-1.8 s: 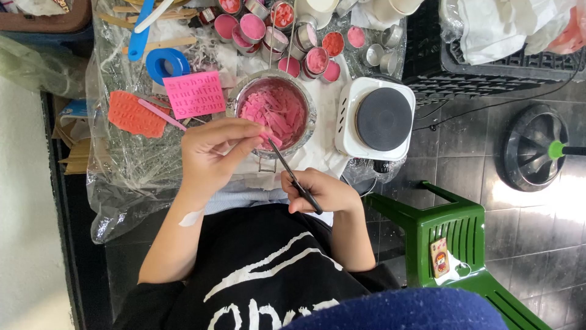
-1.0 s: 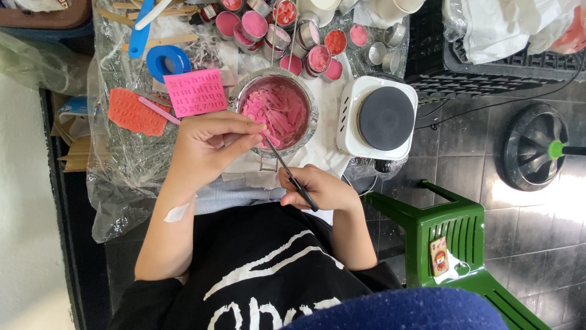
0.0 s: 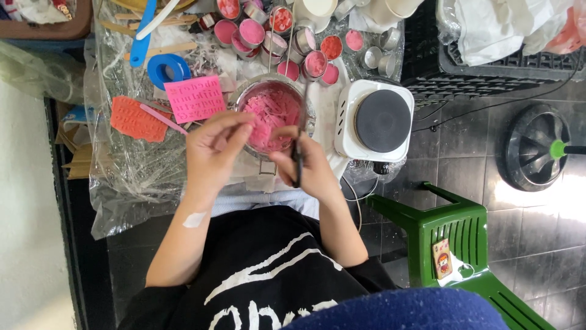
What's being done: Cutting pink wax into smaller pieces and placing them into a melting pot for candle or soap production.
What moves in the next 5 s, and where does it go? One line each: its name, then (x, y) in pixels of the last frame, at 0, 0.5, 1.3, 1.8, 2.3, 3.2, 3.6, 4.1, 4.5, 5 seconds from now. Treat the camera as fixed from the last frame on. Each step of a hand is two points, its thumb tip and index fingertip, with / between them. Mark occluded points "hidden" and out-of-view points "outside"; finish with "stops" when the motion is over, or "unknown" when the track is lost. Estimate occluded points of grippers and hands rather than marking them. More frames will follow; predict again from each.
black-handled scissors: (300, 136) (303, 130) (304, 122) (321, 132) (282, 168) stops
pink wax piece: hidden (224, 133) (274, 141) (263, 129) (263, 120) (267, 120) (276, 128) (275, 128) (264, 124) (261, 123)
left hand: (248, 131)/(249, 118) (218, 136)/(215, 126) (265, 148)/(263, 135) (256, 137)/(249, 116) (259, 130)/(249, 112) (259, 128)/(256, 104) (269, 137)/(268, 125) (268, 141)/(267, 124) (257, 134)/(254, 118) (253, 130)/(253, 113)
right hand: (271, 155)/(272, 139) (282, 148)/(281, 132) (281, 145)/(284, 137) (312, 156)/(296, 136) (270, 197)/(269, 175) (283, 200)/(279, 188) (284, 198)/(278, 189) (280, 197)/(282, 188) (284, 201)/(285, 192) (276, 202)/(287, 193)

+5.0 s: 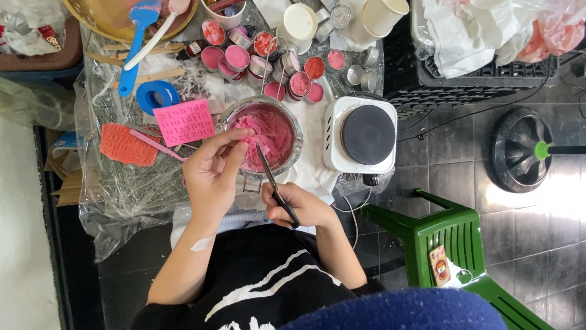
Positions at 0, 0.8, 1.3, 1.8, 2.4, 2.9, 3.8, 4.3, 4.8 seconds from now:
black-handled scissors: (273, 183) (272, 184) (273, 187) (273, 191) (276, 196) (280, 186) (280, 188) (282, 190) (288, 197)
pink wax piece: (250, 140) (251, 141) (255, 148) (255, 154) (254, 162) (249, 148) (255, 152) (256, 152) (260, 162)
left hand: (243, 147)/(243, 132) (244, 148)/(243, 133) (247, 153)/(246, 138) (245, 161)/(247, 146) (244, 166)/(248, 152) (245, 153)/(245, 139) (249, 154)/(254, 139) (249, 155)/(252, 140) (251, 160)/(261, 151)
right hand: (269, 216)/(280, 206) (267, 218)/(277, 205) (269, 222)/(276, 206) (267, 226)/(273, 208) (271, 224)/(284, 213) (277, 218)/(287, 206) (280, 219)/(288, 210) (281, 222)/(291, 209) (309, 230)/(302, 221)

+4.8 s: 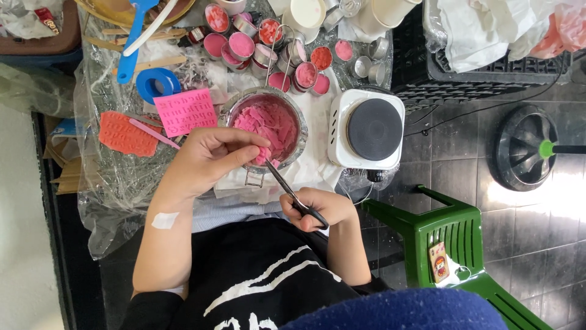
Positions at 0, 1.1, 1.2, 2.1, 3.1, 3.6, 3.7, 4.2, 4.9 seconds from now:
black-handled scissors: (290, 192) (294, 193) (294, 192) (286, 182) (282, 181) (305, 145) (304, 143) (297, 145) (285, 150)
pink wax piece: (263, 155) (264, 160) (266, 160) (270, 141) (242, 127) (270, 155) (268, 153) (265, 157) (257, 129)
left hand: (254, 153)/(265, 144) (258, 158)/(268, 148) (259, 158)/(268, 148) (258, 147)/(256, 136) (236, 133)/(237, 122) (266, 159)/(258, 139) (263, 158)/(256, 140) (258, 156)/(242, 157) (256, 135)/(244, 132)
right hand: (311, 225)/(304, 216) (295, 225)/(306, 210) (295, 221)/(308, 210) (274, 211)/(289, 200) (270, 210)/(281, 191) (276, 157)/(277, 154) (275, 155)/(276, 154) (272, 158)/(274, 157) (255, 166)/(264, 167)

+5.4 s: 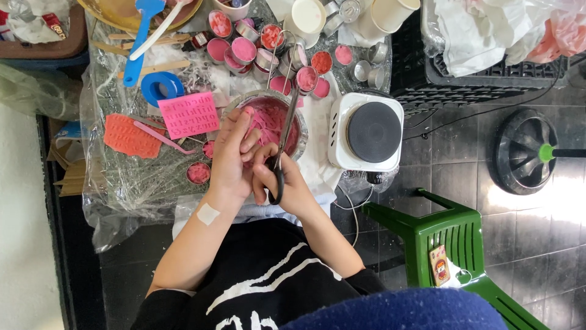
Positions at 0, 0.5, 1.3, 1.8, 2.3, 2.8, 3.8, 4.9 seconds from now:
black-handled scissors: (280, 151) (293, 157) (278, 177) (280, 180) (287, 168) (282, 149) (301, 138) (272, 177)
pink wax piece: (249, 112) (241, 116) (262, 134) (258, 134) hidden hidden hidden hidden
pink wax piece: hidden hidden hidden hidden hidden (211, 146) (218, 145) (260, 143)
left hand: (244, 117)/(245, 116) (232, 121)/(232, 115) (258, 137)/(239, 136) (254, 136)/(233, 138) (247, 129)/(233, 123) (257, 127)/(249, 124) (220, 152)/(214, 141) (259, 152)/(251, 140)
right hand: (256, 165)/(258, 167) (271, 177)/(273, 174) (270, 203)/(275, 197) (267, 203)/(286, 196) (276, 189)/(278, 191) (257, 170)/(264, 158) (279, 152)/(279, 151) (273, 210)/(260, 197)

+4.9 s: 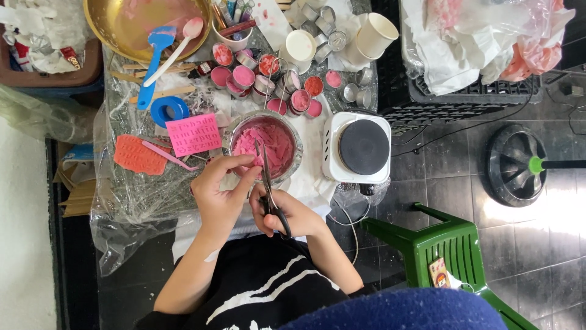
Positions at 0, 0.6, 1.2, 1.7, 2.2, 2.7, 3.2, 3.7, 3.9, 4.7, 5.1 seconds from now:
black-handled scissors: (269, 192) (268, 190) (272, 189) (272, 192) (273, 193) (274, 194) (274, 194) (278, 198) (282, 195) stops
pink wax piece: (258, 161) (258, 163) (250, 151) (247, 154) (249, 155) (248, 156) (249, 157) (252, 168) (255, 163) (260, 158) (260, 153)
left hand: (257, 170)/(250, 159) (258, 169)/(250, 161) (245, 159)/(245, 145) (244, 158)/(242, 148) (243, 160)/(243, 148) (243, 159)/(248, 151) (243, 158)/(249, 152) (245, 166)/(251, 161) (252, 171)/(257, 167) (257, 165)/(258, 152) (257, 161)/(250, 141)
right hand: (271, 223)/(259, 212) (264, 218)/(267, 211) (269, 217)/(273, 214) (268, 220)/(278, 215) (272, 223)/(281, 216) (282, 225)/(283, 218) (274, 225)/(280, 217) (282, 231)/(290, 220) (284, 225)/(294, 218) (281, 223)/(295, 215) (281, 219)/(295, 213)

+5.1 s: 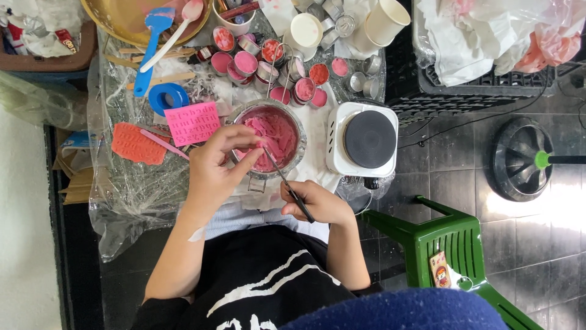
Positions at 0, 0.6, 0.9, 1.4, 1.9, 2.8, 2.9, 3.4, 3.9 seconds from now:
left hand: (259, 151)/(252, 131) (258, 149)/(257, 138) (257, 150)/(254, 136) (256, 153)/(255, 143) (262, 154)/(261, 141) (255, 150)/(253, 139) (256, 151)/(256, 141) (256, 151)/(254, 142) (223, 152)/(223, 143)

